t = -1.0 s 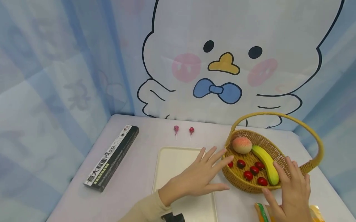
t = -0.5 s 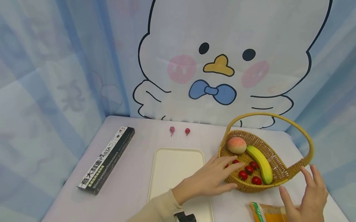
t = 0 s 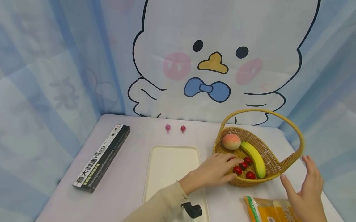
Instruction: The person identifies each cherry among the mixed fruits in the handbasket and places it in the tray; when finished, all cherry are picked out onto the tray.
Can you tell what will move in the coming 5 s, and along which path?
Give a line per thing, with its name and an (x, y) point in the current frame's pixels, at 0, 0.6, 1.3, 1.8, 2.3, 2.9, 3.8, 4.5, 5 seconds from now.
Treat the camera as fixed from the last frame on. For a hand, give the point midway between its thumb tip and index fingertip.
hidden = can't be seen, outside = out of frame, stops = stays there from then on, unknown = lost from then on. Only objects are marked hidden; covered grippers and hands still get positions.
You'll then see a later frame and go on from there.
red cherry: (238, 171) (238, 171) hidden hidden hidden (244, 165) (243, 164) (230, 160) (211, 159)
left hand: (240, 167) (246, 166) (242, 168) (243, 171) (242, 171) (248, 166) (247, 164) (232, 160) (214, 159)
right hand: (293, 164) (297, 158) (291, 155) stops

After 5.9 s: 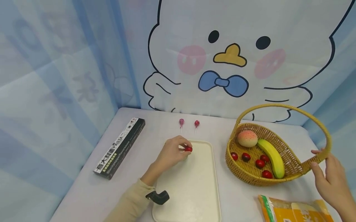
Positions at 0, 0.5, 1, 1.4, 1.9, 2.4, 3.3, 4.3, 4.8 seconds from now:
red cherry: (189, 149) (178, 147) (177, 149) (180, 148) stops
left hand: (192, 150) (182, 148) (181, 150) (183, 149) (184, 147) (191, 146) (207, 147) (234, 149) (246, 151)

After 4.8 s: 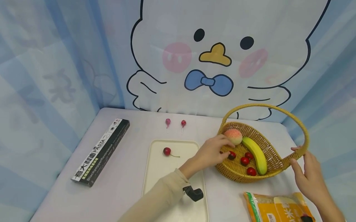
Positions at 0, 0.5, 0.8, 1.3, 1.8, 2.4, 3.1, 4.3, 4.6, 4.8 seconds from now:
dark red cherry: (232, 155) (232, 155) hidden hidden hidden hidden (244, 151) (228, 147) (221, 147) (216, 147)
left hand: (231, 150) (235, 149) (239, 151) (241, 154) (238, 160) (243, 159) (250, 155) (234, 149) (226, 149) (221, 148)

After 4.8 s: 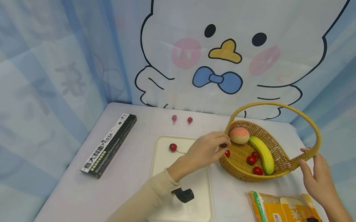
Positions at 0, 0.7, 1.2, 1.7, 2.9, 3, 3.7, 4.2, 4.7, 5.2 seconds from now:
dark red cherry: (223, 146) (197, 145) (189, 146) (187, 148) stops
left hand: (228, 147) (202, 146) (194, 147) (192, 149) (195, 148) (196, 147) (216, 144) (231, 147) (252, 151) (262, 153)

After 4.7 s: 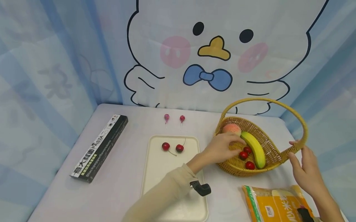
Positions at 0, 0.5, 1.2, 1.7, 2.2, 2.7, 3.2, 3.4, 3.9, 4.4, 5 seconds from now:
red cherry: (243, 155) hidden hidden hidden hidden hidden (241, 149) (238, 145) (213, 138) (196, 139) (194, 147)
left hand: (243, 147) (253, 148) (248, 155) (249, 159) (247, 157) (249, 152) (247, 151) (243, 147) (217, 139) (200, 141) (198, 149)

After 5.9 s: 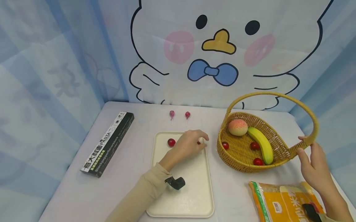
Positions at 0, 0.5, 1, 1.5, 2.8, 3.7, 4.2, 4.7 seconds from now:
red cherry: (258, 162) (258, 162) (258, 162) (258, 162) (262, 163) (257, 156) (259, 149) (254, 146)
left hand: (208, 142) (227, 140) (243, 142) (263, 152) (261, 163) (258, 159) (261, 150) (256, 147)

